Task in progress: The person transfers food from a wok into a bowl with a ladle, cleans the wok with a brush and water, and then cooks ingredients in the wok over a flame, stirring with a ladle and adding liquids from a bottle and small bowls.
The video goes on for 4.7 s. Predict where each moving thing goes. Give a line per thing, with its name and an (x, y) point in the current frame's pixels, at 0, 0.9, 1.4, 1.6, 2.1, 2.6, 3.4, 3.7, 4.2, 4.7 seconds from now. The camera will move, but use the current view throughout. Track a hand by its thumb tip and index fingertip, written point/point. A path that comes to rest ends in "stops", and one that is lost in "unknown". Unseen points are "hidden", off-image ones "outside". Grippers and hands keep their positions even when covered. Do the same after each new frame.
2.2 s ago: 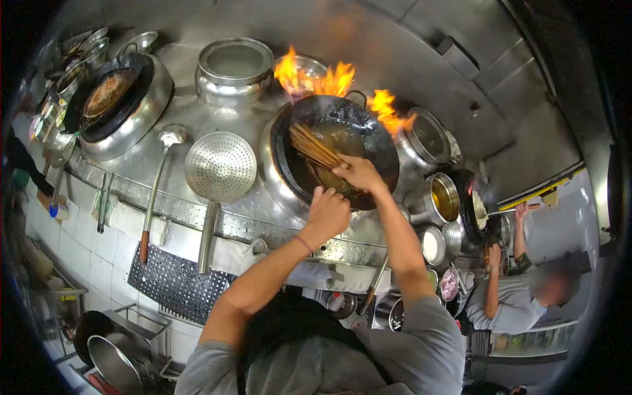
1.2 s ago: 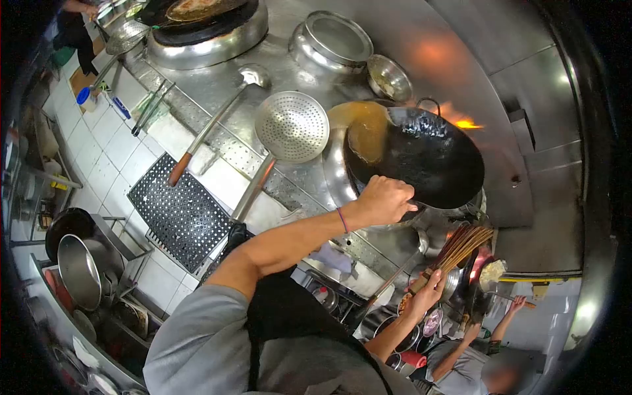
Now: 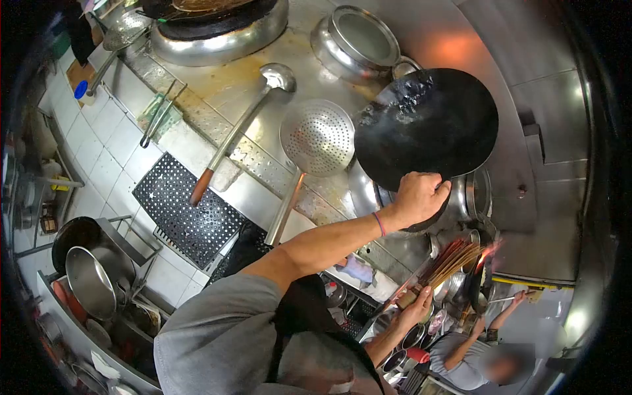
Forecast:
black wok: (427, 130) (435, 187) (434, 185) (432, 185) (434, 185) (432, 185) (431, 185) (433, 187) (433, 187) (427, 187)
bamboo wok brush: (442, 272) (422, 177) (410, 168) (454, 182) (446, 200) (453, 193) (412, 170) (429, 187) (421, 185) (422, 194)
left hand: (450, 184)/(432, 192) (412, 236)/(404, 234) (414, 236)/(406, 233) (414, 235)/(406, 233) (415, 236)/(406, 234) (413, 235)/(406, 233) (419, 242)/(412, 235) (419, 241)/(412, 235) (419, 241)/(412, 234) (423, 246)/(418, 238)
right hand: (432, 288)/(423, 284) (430, 210)/(431, 192) (414, 191)/(416, 177) (443, 192)/(447, 187) (437, 215)/(440, 204) (440, 201)/(447, 199) (420, 194)/(423, 181) (427, 199)/(433, 191) (422, 202)/(430, 191) (424, 211)/(424, 202)

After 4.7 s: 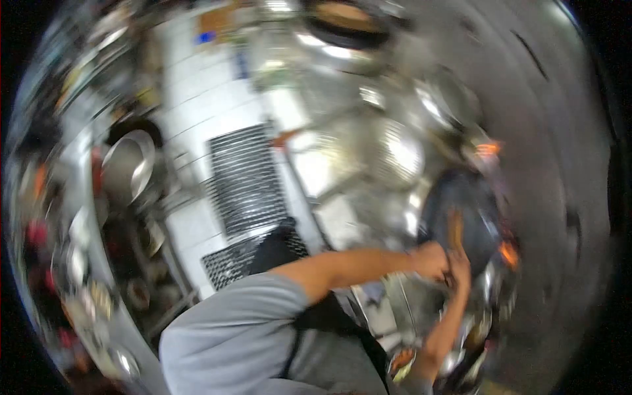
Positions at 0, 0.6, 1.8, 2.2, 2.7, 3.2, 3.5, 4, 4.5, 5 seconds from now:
black wok: (462, 222) (463, 221) (464, 229) (461, 243) (464, 231) (465, 234) (467, 239) (470, 239) (468, 231) (465, 245)
bamboo wok brush: (455, 237) (460, 215) (412, 310) (406, 314) stops
long steel ladle with dark wooden handle: (419, 328) (419, 328) (419, 328) (413, 329) (425, 337) (467, 358) (467, 359) (474, 361) (453, 285) (402, 352)
left hand: (441, 279)/(439, 271) (442, 275)/(442, 263) (439, 275)/(431, 266) (469, 305)/(464, 291) (432, 279)/(426, 271) (440, 274)/(433, 265) (439, 273)/(432, 263) (439, 273)/(431, 265) (437, 274)/(430, 265) (440, 270)/(435, 255)
right hand: (452, 253)/(455, 247) (451, 232)/(453, 226) (398, 319)/(403, 321) (373, 337)/(383, 338) (382, 346)/(381, 346) (444, 358)/(439, 359) (446, 356)/(442, 358) (445, 373)/(443, 371) (413, 308)/(428, 301) (369, 344)/(385, 347)

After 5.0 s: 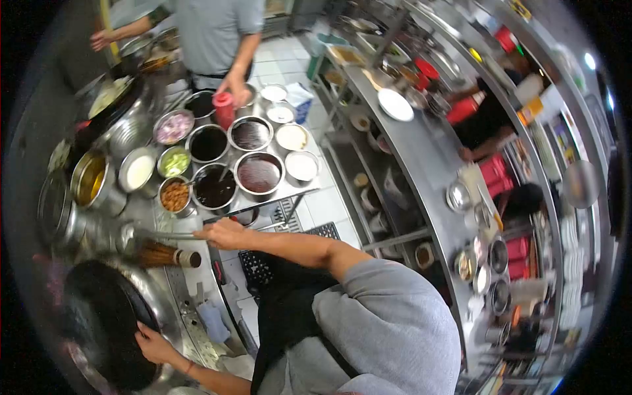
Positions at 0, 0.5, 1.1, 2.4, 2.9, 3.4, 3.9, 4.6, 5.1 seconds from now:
black wok: (107, 324) (111, 307) (103, 323) (108, 332) stops
long steel ladle with dark wooden handle: (178, 236) (200, 238) (200, 238) (182, 242) (288, 172) (296, 174) (286, 164) (128, 318) (129, 306)
small steel bowl: (457, 197) (457, 197) (456, 193) (214, 308) (223, 285) (234, 280) (200, 306) (98, 337) (102, 334)
left hand: (137, 322)/(143, 332) (135, 322)/(143, 334) (142, 345)/(131, 351) (223, 334)/(222, 335) (225, 314)/(226, 320) (230, 308)/(231, 315) (207, 339)/(209, 343) (111, 348)/(107, 345) (110, 353)/(106, 349)
right hand: (212, 243)/(193, 232) (350, 212)/(347, 206) (452, 202)/(450, 198) (224, 251)/(213, 240) (306, 207)/(299, 190) (306, 194)/(300, 186) (315, 184)/(313, 184) (168, 315)/(146, 304) (172, 295)/(149, 287)

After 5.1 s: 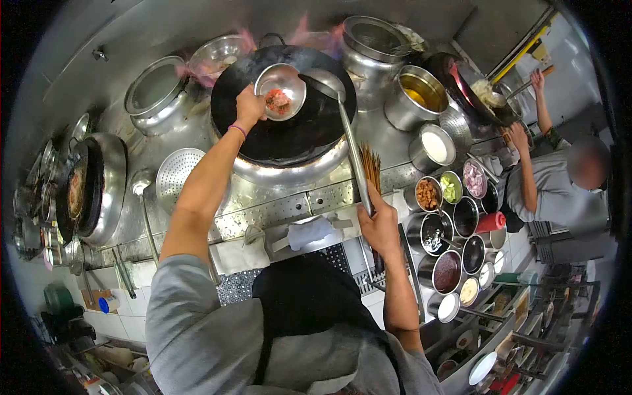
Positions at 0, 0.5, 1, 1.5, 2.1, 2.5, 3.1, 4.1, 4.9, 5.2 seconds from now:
long steel ladle with dark wooden handle: (354, 156) (346, 152) (332, 139) (336, 130) (339, 128) (323, 208) (334, 135) (350, 128) (320, 132) (221, 102)
small steel bowl: (279, 92) (284, 81) (228, 74) (176, 387) outside outside hidden hidden hidden hidden
left hand: (258, 96)/(260, 92) (261, 92)/(263, 88) (221, 104)/(220, 98) (191, 382)/(183, 384) outside outside (274, 393)/(274, 394) (254, 344)/(250, 344) (284, 353)/(285, 353) (258, 339)/(260, 338)
right hand: (363, 208)/(370, 181) (362, 199)/(363, 169) (341, 171)/(336, 159) (345, 151)/(343, 150) (352, 151)/(345, 143) (156, 305)/(153, 293) (335, 154)/(336, 153) (357, 159)/(356, 137) (326, 163)/(323, 140) (216, 124)/(215, 118)

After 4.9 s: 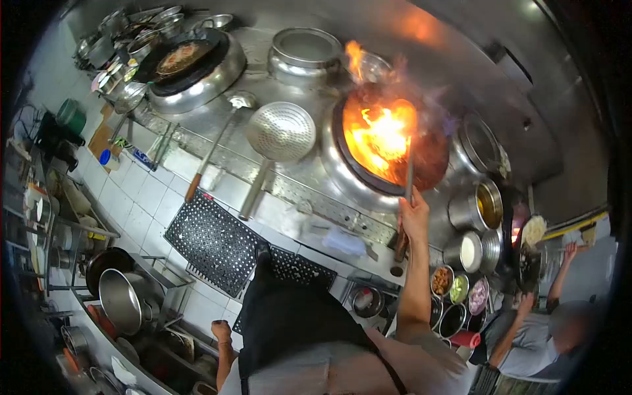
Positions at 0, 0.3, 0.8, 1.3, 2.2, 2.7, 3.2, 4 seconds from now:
long steel ladle with dark wooden handle: (410, 178) (362, 99) (293, 36) (289, 35) (414, 151) (418, 182) (423, 191) (411, 178)
left hand: (223, 320)/(224, 321) (212, 292)/(214, 293) (189, 306)/(191, 306) (190, 299)/(191, 301) (324, 180)/(331, 172) (395, 186)/(385, 185) (395, 194)/(385, 194) (398, 186)/(387, 187)
right hand: (400, 200)/(409, 184) (360, 113)/(359, 108) (292, 45)/(292, 48) (289, 37)/(295, 38) (411, 164)/(412, 169) (414, 206)/(415, 197) (415, 205)/(421, 196) (404, 192)/(402, 191)

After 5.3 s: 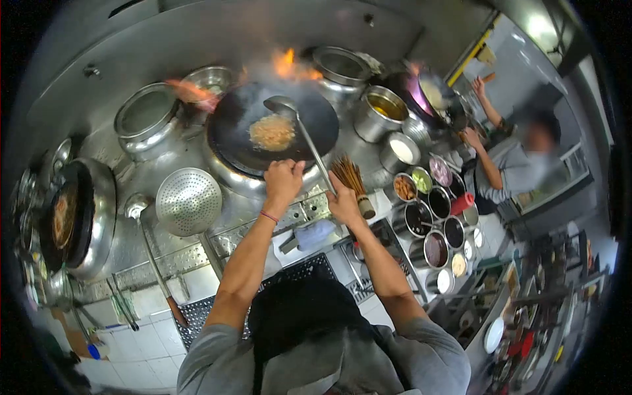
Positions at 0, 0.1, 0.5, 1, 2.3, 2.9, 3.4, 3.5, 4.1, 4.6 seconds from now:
black wok: (275, 125) (275, 127) (275, 123) (284, 127) (298, 128) (301, 126) (288, 129) (284, 127) (298, 128) (351, 144)
long steel ladle with dark wooden handle: (314, 153) (317, 151) (311, 141) (336, 171) (417, 269) (434, 266) (329, 170) (320, 158) (319, 170) (353, 189)
left hand: (303, 163)/(294, 169) (304, 164)/(295, 170) (304, 165)/(296, 170) (303, 164)/(294, 172) (294, 164)/(289, 157) (297, 168)/(294, 160) (302, 165)/(296, 166) (299, 167)/(293, 167) (296, 167)/(292, 162) (362, 187)/(361, 178)
right hand: (329, 196)/(332, 177) (330, 196)/(333, 177) (324, 166)/(326, 147) (339, 207)/(341, 194) (406, 297)/(411, 286) (424, 295)/(424, 286) (344, 203)/(345, 182) (337, 193)/(335, 171) (326, 207)/(329, 184) (384, 235)/(383, 225)

